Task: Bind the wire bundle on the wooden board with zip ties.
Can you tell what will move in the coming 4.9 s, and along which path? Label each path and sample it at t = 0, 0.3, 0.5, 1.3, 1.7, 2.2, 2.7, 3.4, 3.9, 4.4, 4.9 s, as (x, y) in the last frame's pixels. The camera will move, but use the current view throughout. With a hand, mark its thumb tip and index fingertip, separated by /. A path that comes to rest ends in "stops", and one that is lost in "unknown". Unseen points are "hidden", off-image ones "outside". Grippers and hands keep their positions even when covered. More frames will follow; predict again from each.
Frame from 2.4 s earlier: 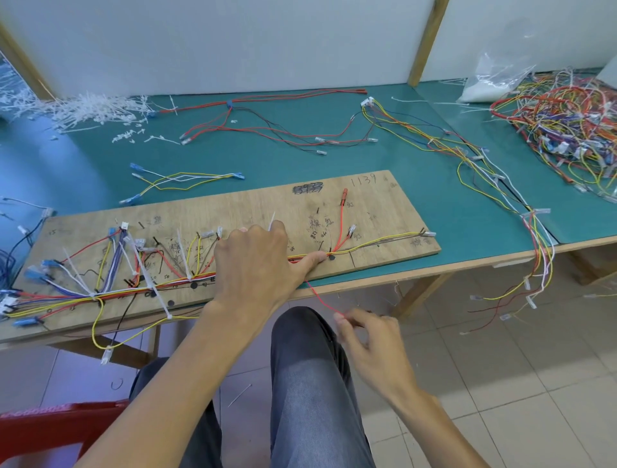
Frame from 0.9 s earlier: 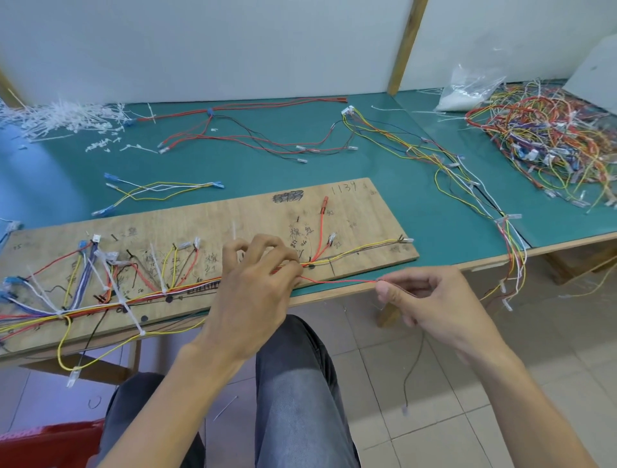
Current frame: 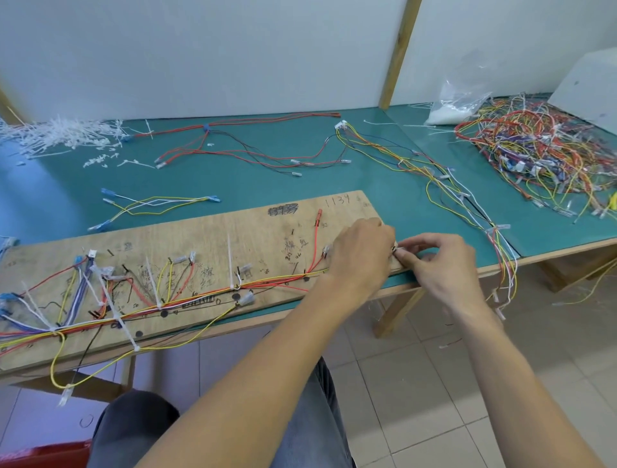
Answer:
left hand: (388, 247)/(386, 242) (385, 243)/(378, 240) (386, 242)/(383, 247) (383, 239)/(383, 247) (379, 236)/(381, 251) (385, 243)/(388, 250) (382, 246)/(387, 247) (386, 244)/(388, 243) (386, 242)/(382, 245) (392, 240)/(391, 241) (378, 248)/(376, 245)
right hand: (396, 250)/(398, 249) (401, 247)/(401, 245) (402, 243)/(401, 241) (393, 236)/(395, 229) (391, 239)/(393, 233) (394, 244)/(398, 238) (396, 246)/(395, 241) (393, 241)/(392, 235) (399, 249)/(397, 248) (401, 249)/(399, 249) (413, 240)/(417, 224)

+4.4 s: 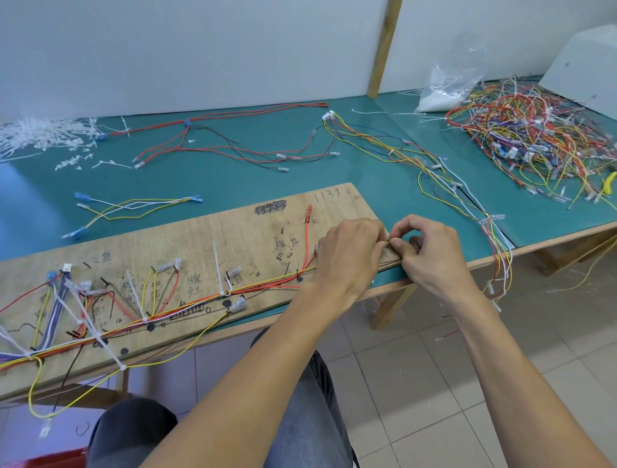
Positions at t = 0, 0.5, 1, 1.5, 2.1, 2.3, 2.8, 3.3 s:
multicolored wire bundle: (171, 311) (166, 312) (159, 316) stops
left hand: (384, 236)/(383, 238) (370, 246)/(367, 243) (287, 284)/(289, 278) (278, 314)/(285, 269) (289, 310)/(288, 273) (288, 311)/(287, 287) (282, 316)/(287, 280) (284, 308)/(297, 269)
right hand: (393, 244)/(391, 245) (406, 236)/(410, 219) (377, 244)/(387, 252) (330, 199)/(334, 208) (261, 220)/(264, 224) (262, 246)/(275, 253) (324, 314)/(307, 294) (368, 294)/(348, 283)

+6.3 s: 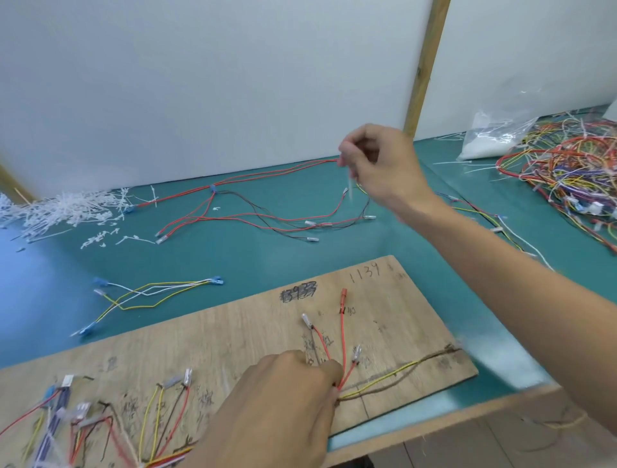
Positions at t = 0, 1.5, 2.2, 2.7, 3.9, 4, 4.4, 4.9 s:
multicolored wire bundle: (174, 456) (156, 460) (161, 451) (157, 464) stops
white zip tie: (350, 183) (349, 353) (323, 369) (323, 380) (326, 385) (327, 385) (325, 385) (323, 381)
left hand: (336, 379)/(337, 365) (316, 405)/(308, 393) (303, 396)/(304, 382) (340, 446)/(339, 431) (329, 386)/(287, 382) (329, 382)/(288, 380) (324, 374)/(320, 374) (324, 365)/(328, 376)
right hand: (347, 147)/(344, 154) (337, 343)/(337, 343) (323, 368)/(325, 366) (326, 377)/(326, 383) (332, 382)/(330, 368) (331, 383)/(329, 370) (325, 404)/(322, 381) (328, 378)/(325, 390)

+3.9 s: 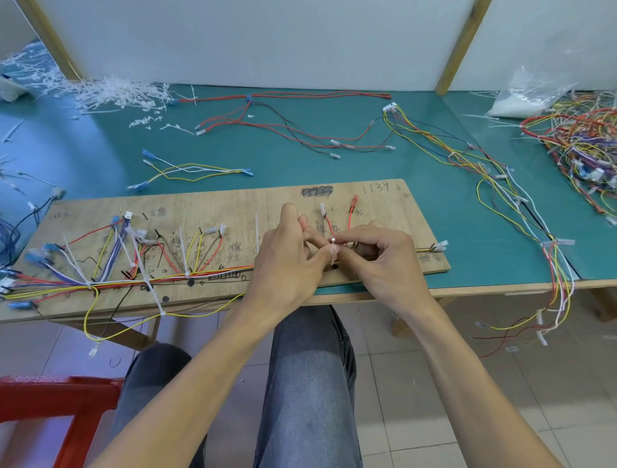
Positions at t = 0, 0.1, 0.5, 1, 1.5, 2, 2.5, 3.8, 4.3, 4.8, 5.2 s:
multicolored wire bundle: (202, 274) (202, 274) (202, 274) (202, 274) (202, 274) (202, 274) (202, 274) (203, 274) (199, 274) (198, 275) (189, 277)
left hand: (333, 249)/(303, 236) (334, 247)/(304, 234) (330, 241)/(328, 240) (332, 235)/(334, 242) (331, 223)/(333, 233) (329, 214)/(333, 220) (325, 240)/(331, 243) (329, 235)/(330, 238) (329, 264)/(306, 250) stops
right hand: (335, 250)/(335, 240) (335, 250)/(335, 241) (328, 261)/(328, 246) (333, 243)/(329, 253) (335, 253)/(334, 252) (330, 259)/(331, 257) (330, 256)/(328, 256) (331, 258)/(330, 256) (387, 235)/(371, 220) (369, 241)/(367, 237) (405, 248)/(409, 232)

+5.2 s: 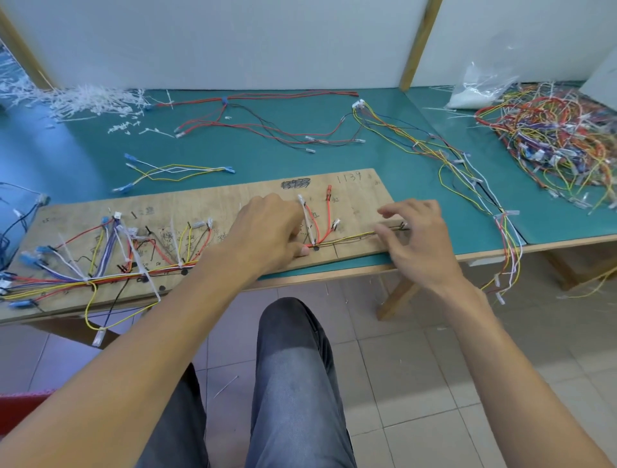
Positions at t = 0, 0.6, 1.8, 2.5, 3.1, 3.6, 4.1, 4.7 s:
left hand: (311, 246)/(290, 235) (310, 244)/(288, 233) (290, 248)/(295, 224) (292, 245)/(296, 230) (293, 234)/(293, 223) (289, 241)/(293, 230) (282, 244)/(301, 227) (277, 235)/(269, 239)
right hand: (377, 227)/(380, 213) (417, 222)/(401, 226) (309, 244)/(315, 234) (302, 249)/(318, 225) (321, 222)/(311, 208) (317, 231)/(313, 187) (301, 223)/(307, 183) (307, 228)/(315, 196)

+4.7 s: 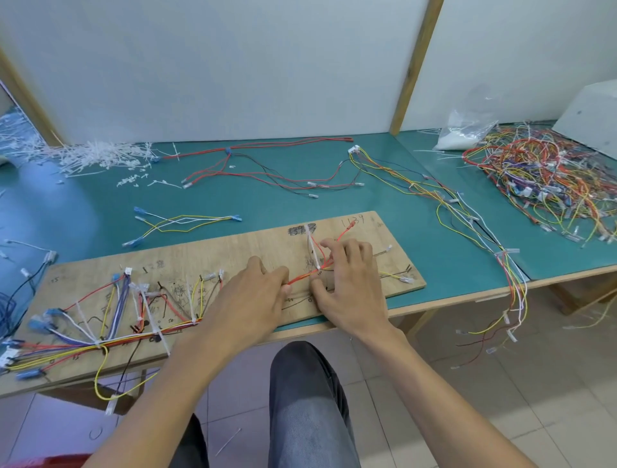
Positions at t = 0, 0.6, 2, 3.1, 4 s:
multicolored wire bundle: (193, 324) (169, 330) (163, 330) (190, 305) (193, 307)
left hand: (289, 285)/(281, 289) (271, 304)/(258, 296) (239, 308)/(236, 310) (178, 306)/(174, 310) (174, 320)/(181, 306)
right hand: (317, 276)/(324, 244) (314, 269)/(334, 249) (311, 279)/(318, 249) (306, 279)/(308, 255) (305, 279)/(304, 270)

